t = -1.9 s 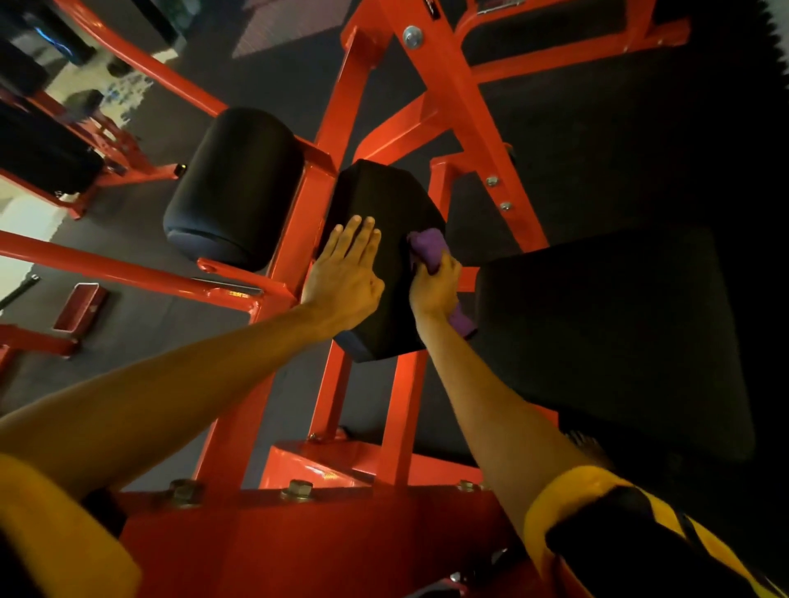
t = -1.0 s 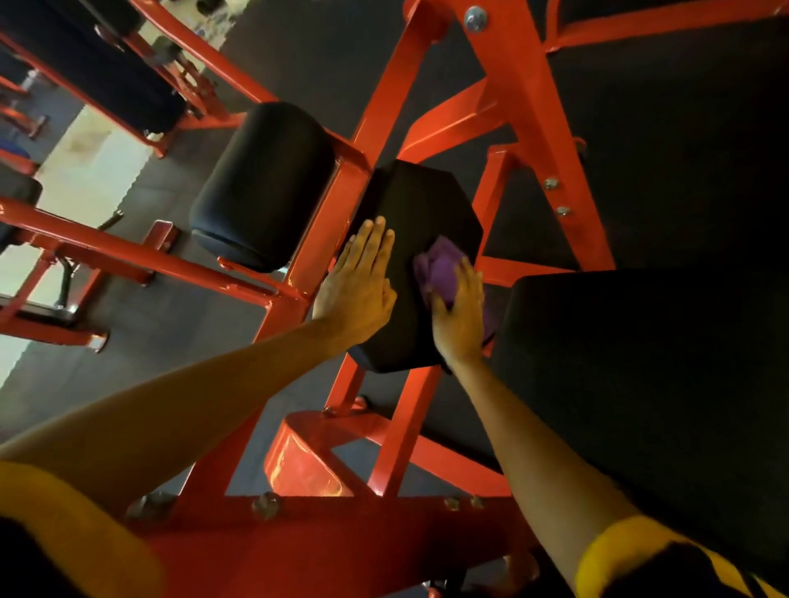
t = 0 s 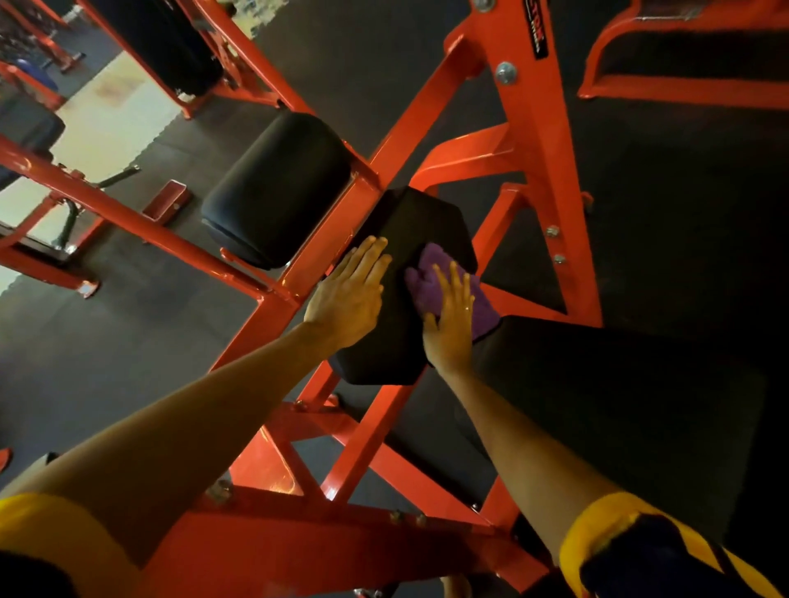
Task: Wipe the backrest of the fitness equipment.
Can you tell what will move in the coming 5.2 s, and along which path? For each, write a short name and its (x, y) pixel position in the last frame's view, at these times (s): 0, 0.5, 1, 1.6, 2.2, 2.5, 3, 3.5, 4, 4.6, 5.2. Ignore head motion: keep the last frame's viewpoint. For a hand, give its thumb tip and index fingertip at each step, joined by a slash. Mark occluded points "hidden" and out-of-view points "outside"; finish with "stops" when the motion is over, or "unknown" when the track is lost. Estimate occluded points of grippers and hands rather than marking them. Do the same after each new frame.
purple cleaning cloth: (449, 291) (463, 250) (455, 198) (481, 254) (459, 304) (473, 282) (467, 270) (409, 234) (387, 253) (392, 359) (495, 471)
left hand: (376, 284)/(380, 248) (412, 240)/(412, 208) (414, 247)/(412, 208) (418, 242)/(414, 200) (416, 240)/(413, 200) (394, 263)/(377, 218) (358, 285)/(337, 262) (334, 318)/(308, 305) (349, 362)/(323, 356) (335, 410)/(348, 403) (444, 468)/(437, 460)
right hand: (424, 306)/(437, 268) (439, 255)/(457, 232) (438, 196)/(446, 192) (470, 242)/(468, 247) (441, 305)/(453, 309) (463, 283)/(473, 292) (447, 279)/(464, 279) (383, 239)/(390, 212) (339, 271)/(346, 251) (367, 418)/(352, 406) (472, 477)/(473, 425)

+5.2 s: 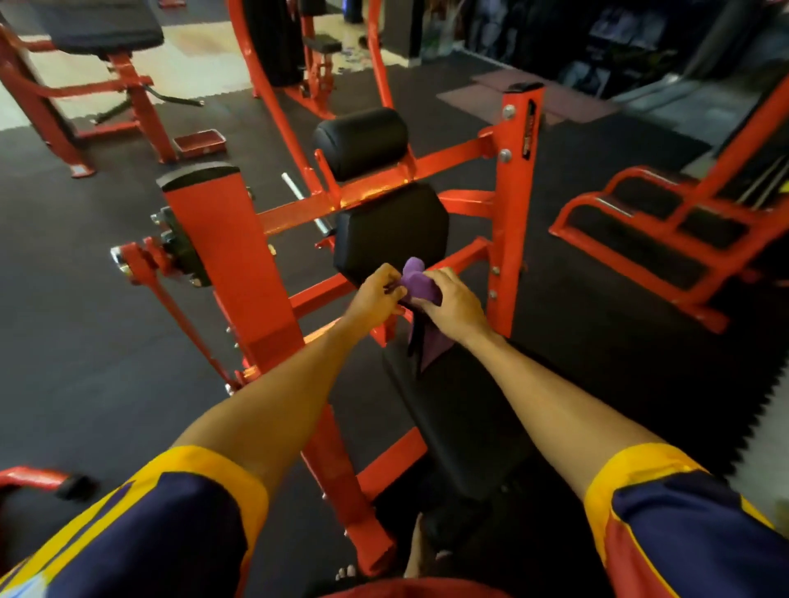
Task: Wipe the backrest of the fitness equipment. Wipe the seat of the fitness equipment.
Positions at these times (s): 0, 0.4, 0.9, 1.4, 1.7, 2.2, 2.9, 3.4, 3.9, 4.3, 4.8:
purple cleaning cloth: (424, 306) (550, 313) outside outside outside outside outside (707, 53) (614, 31) (568, 2) outside
left hand: (399, 293)/(398, 288) (541, 263)/(545, 257) outside outside outside outside outside (694, 28)/(696, 14) (603, 2)/outside outside outside
right hand: (413, 299)/(423, 282) (585, 281)/(592, 251) outside outside outside outside outside (737, 22)/(740, 17) outside outside outside

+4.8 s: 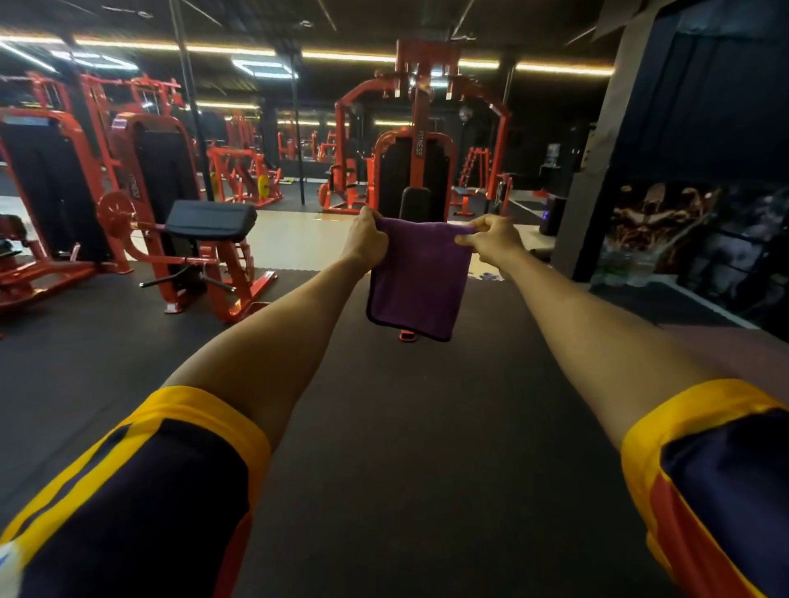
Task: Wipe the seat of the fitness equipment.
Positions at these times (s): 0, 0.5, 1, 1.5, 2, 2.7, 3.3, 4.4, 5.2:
purple cleaning cloth: (418, 277) (397, 234) (388, 219) (386, 210) (386, 201) (401, 221) (414, 244) (419, 254) (422, 253)
left hand: (370, 237)/(379, 223) (368, 200)/(374, 196) (367, 191)/(372, 189) (384, 192)/(377, 189) (380, 189)/(382, 185) (395, 209)/(394, 213) (406, 237)/(403, 239) (407, 248)/(403, 250) (410, 250)/(407, 249)
right hand: (454, 238)/(465, 231) (423, 206)/(420, 200) (410, 201)/(409, 191) (403, 192)/(400, 189) (396, 188)/(400, 185) (404, 211)/(410, 210) (418, 236)/(422, 239) (411, 254)/(413, 250) (414, 247)/(417, 250)

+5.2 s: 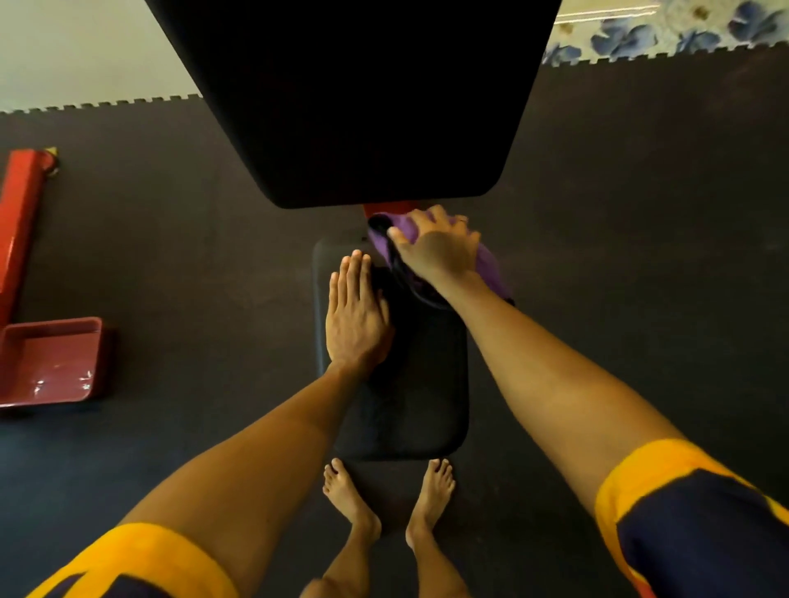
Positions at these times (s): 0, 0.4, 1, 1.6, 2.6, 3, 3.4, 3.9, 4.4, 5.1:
purple cleaning cloth: (441, 258) (435, 253) (427, 252) (427, 245) (435, 282) (444, 274) (443, 262) (447, 269) (454, 315) (456, 326)
right hand: (396, 231)/(413, 217) (384, 237)/(397, 218) (413, 248)/(425, 226) (384, 224)/(400, 220) (397, 302)/(402, 263) (400, 279)/(414, 240) (429, 245)/(463, 222) (434, 249)/(466, 226) (431, 289)/(469, 258) (426, 302)/(461, 270)

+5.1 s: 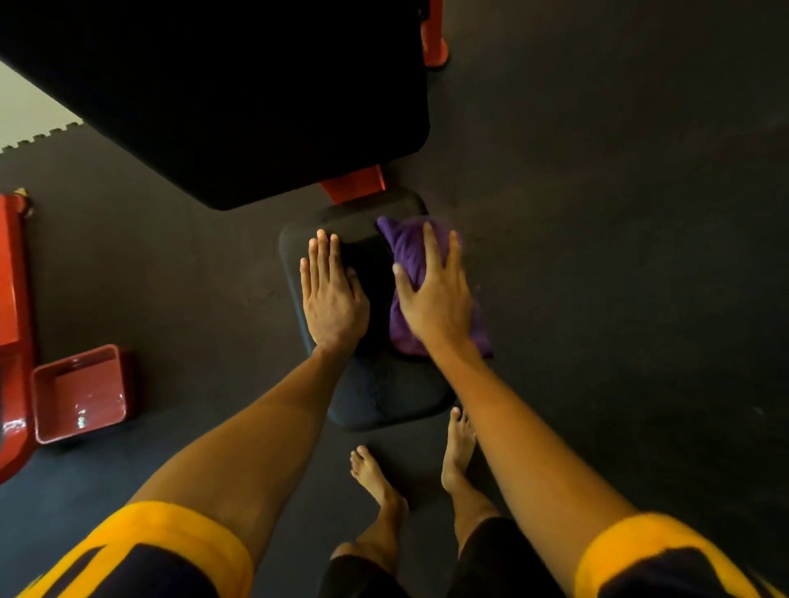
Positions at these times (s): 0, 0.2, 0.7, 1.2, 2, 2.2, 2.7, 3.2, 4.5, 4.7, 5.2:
purple cleaning cloth: (432, 286) (431, 324) (433, 348) (428, 356) (398, 388) (421, 384) (407, 401) (390, 414) (430, 333) (420, 333) (402, 304)
left hand: (345, 268)/(328, 238) (357, 266)/(330, 238) (355, 291)/(335, 255) (351, 310)/(339, 269) (364, 314)/(349, 274) (367, 323)/(352, 280) (373, 329)/(358, 284) (374, 328)/(359, 284) (353, 328)/(335, 292) (353, 332)/(336, 298) (341, 305)/(303, 279)
right hand: (397, 268)/(426, 229) (381, 318)/(393, 276) (394, 325)/(425, 288) (395, 328)/(427, 295) (362, 372)/(404, 349) (406, 351)/(450, 338) (406, 382)/(454, 392) (378, 395)/(425, 407) (394, 304)/(411, 270) (363, 330)/(384, 284) (339, 314)/(353, 263)

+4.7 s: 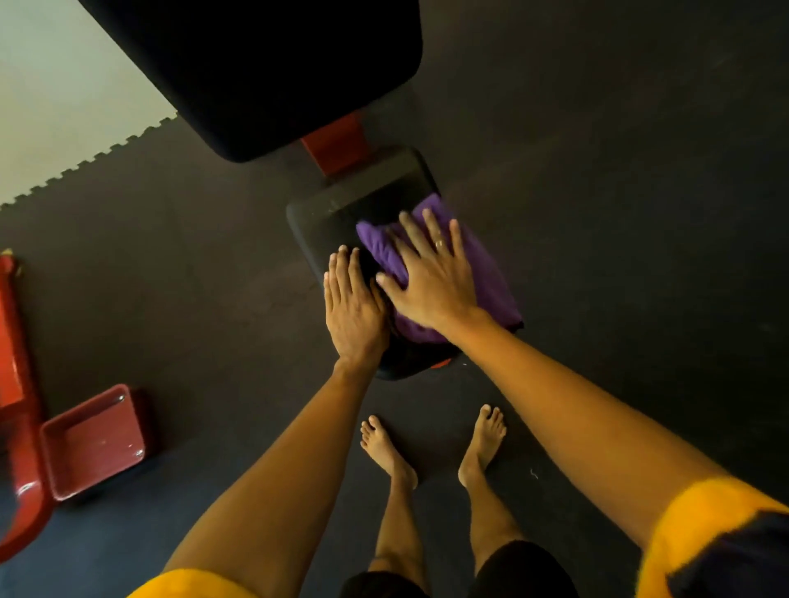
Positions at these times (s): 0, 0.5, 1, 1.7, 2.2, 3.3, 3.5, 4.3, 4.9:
purple cleaning cloth: (439, 269) (416, 246) (390, 218) (349, 188) (337, 190) (316, 213) (323, 234) (326, 236) (362, 248)
left hand: (374, 280)/(351, 254) (356, 261)/(315, 243) (350, 259)/(310, 246) (334, 245)/(296, 241) (334, 244)/(296, 257) (352, 280)/(319, 310) (353, 283)/(320, 309) (350, 299)/(329, 309) (385, 320)/(351, 352)
right hand: (383, 274)/(395, 230) (357, 265)/(362, 217) (344, 250)/(341, 208) (305, 208)/(300, 183) (297, 212)/(284, 189) (278, 260)/(291, 249) (299, 289)/(307, 275) (310, 292)/(298, 285) (382, 298)/(335, 300)

